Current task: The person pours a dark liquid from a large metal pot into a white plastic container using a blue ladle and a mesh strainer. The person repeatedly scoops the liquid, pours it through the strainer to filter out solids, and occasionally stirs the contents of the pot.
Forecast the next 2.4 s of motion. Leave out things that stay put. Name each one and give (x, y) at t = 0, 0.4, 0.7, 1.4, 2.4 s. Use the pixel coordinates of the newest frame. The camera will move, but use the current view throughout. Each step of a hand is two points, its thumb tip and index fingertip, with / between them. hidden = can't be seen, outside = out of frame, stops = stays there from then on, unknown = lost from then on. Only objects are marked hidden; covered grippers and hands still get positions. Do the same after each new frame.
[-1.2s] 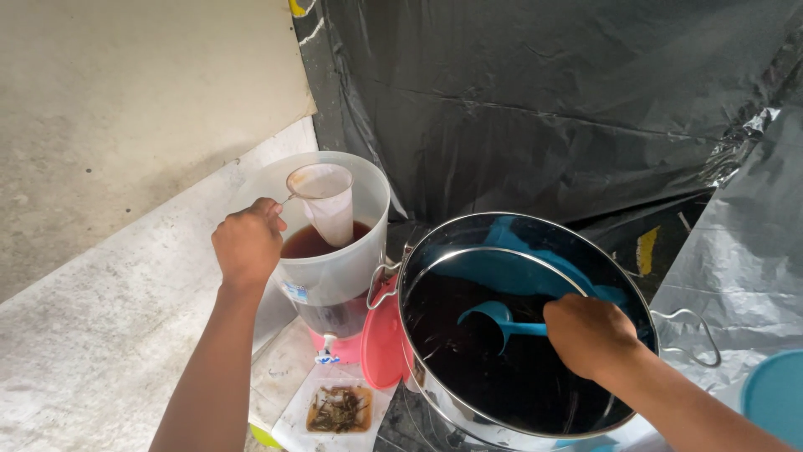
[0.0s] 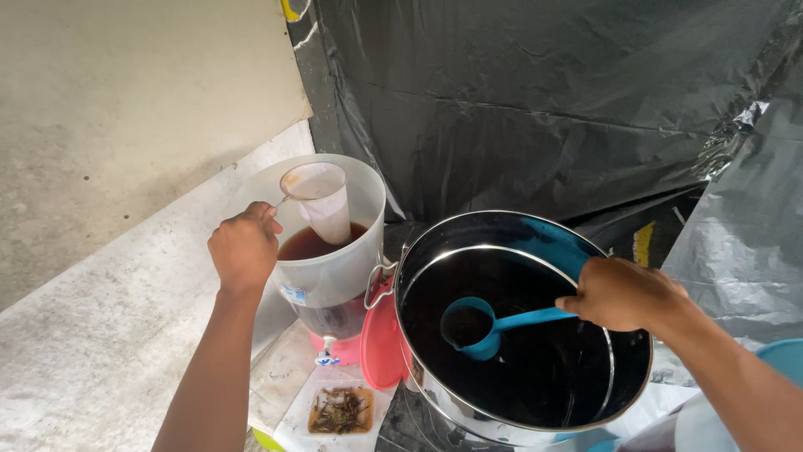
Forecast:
blue plastic ladle: (497, 325) (511, 306) (519, 282) (532, 298) (524, 276)
white cloth mesh strainer: (319, 197) (320, 198) (321, 198) (321, 200) (315, 180)
right hand: (554, 302)/(603, 317) (593, 286)/(624, 313) (624, 268)/(649, 299) (640, 299)/(655, 308) (641, 273)/(650, 288)

